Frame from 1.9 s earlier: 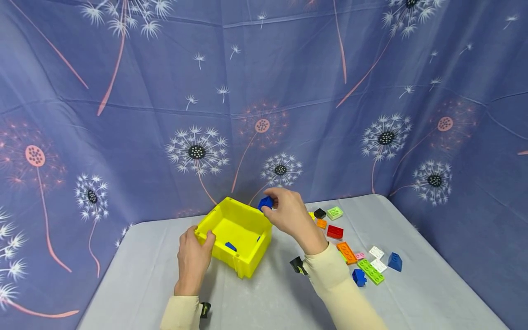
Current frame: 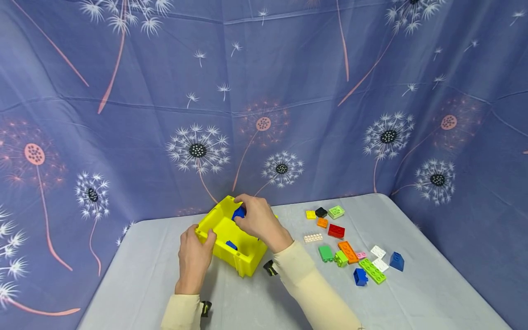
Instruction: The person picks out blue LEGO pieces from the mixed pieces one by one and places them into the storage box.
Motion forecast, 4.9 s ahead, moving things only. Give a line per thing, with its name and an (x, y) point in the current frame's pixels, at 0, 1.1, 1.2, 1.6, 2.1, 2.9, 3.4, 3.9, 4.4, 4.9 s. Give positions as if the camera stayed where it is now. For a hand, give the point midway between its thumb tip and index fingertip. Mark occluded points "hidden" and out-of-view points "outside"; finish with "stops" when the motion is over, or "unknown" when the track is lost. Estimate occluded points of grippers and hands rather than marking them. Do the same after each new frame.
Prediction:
small blue square LEGO brick: (239, 214) (240, 215) (239, 233) (249, 234) stops
right hand: (238, 211) (238, 213) (238, 214) (239, 214) (243, 216) (268, 212) (285, 208) (303, 209) (320, 214) (339, 221)

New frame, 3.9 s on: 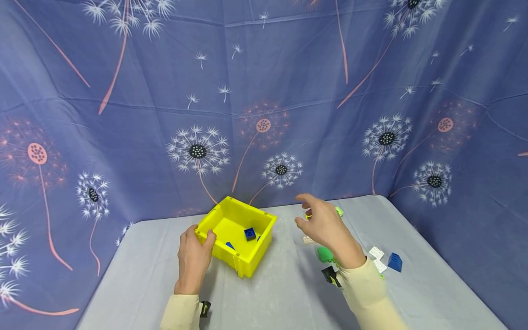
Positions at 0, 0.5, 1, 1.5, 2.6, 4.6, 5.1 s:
right hand: (302, 210) (319, 215) (338, 221) (358, 228) (393, 252) (398, 263) unknown

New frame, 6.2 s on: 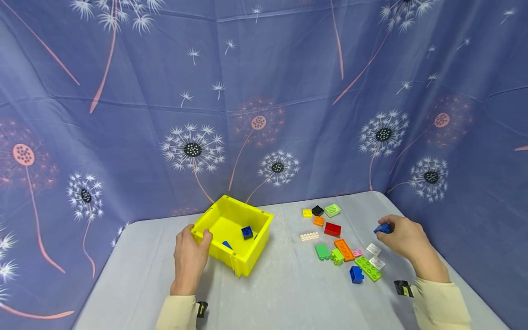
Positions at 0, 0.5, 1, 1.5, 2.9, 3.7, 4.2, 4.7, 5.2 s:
blue sloped LEGO brick: (383, 228) (369, 217) (355, 211) (340, 210) (303, 210) (286, 212) (272, 211) (258, 212) (244, 217)
right hand: (386, 231) (371, 220) (358, 213) (342, 210) (305, 212) (286, 215) (272, 214) (258, 214) (243, 219)

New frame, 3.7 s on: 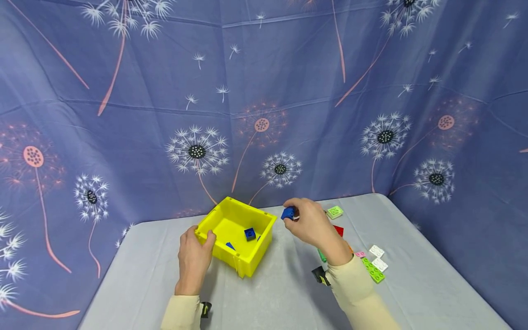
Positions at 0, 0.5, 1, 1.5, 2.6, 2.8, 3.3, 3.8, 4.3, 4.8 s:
blue sloped LEGO brick: (289, 213) (275, 211) (261, 213) (247, 218) (241, 251) stops
right hand: (289, 216) (275, 215) (261, 215) (247, 220) (243, 225) (247, 221) (266, 214) (288, 223) (315, 233) (333, 245)

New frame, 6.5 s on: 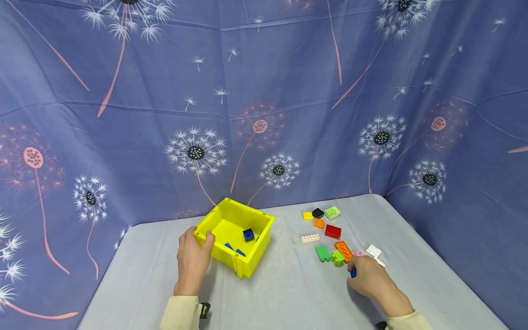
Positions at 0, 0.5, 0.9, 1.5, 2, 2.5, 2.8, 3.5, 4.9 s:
tall blue studded LEGO brick: (354, 273) (354, 273) (354, 273) (353, 272) (353, 273) (354, 271) (355, 264) (350, 248) (312, 226)
right hand: (356, 279) (358, 280) (358, 280) (357, 280) (357, 280) (358, 279) (358, 271) (350, 254) (313, 229)

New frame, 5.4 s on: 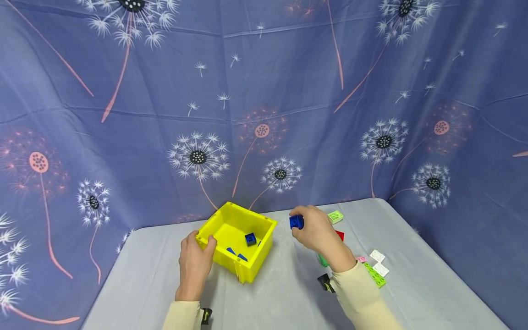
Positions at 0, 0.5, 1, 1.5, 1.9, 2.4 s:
tall blue studded LEGO brick: (296, 222) (279, 216) (264, 213) (251, 212) (241, 213) (232, 240)
right hand: (297, 224) (279, 219) (264, 216) (251, 214) (241, 216) (236, 219)

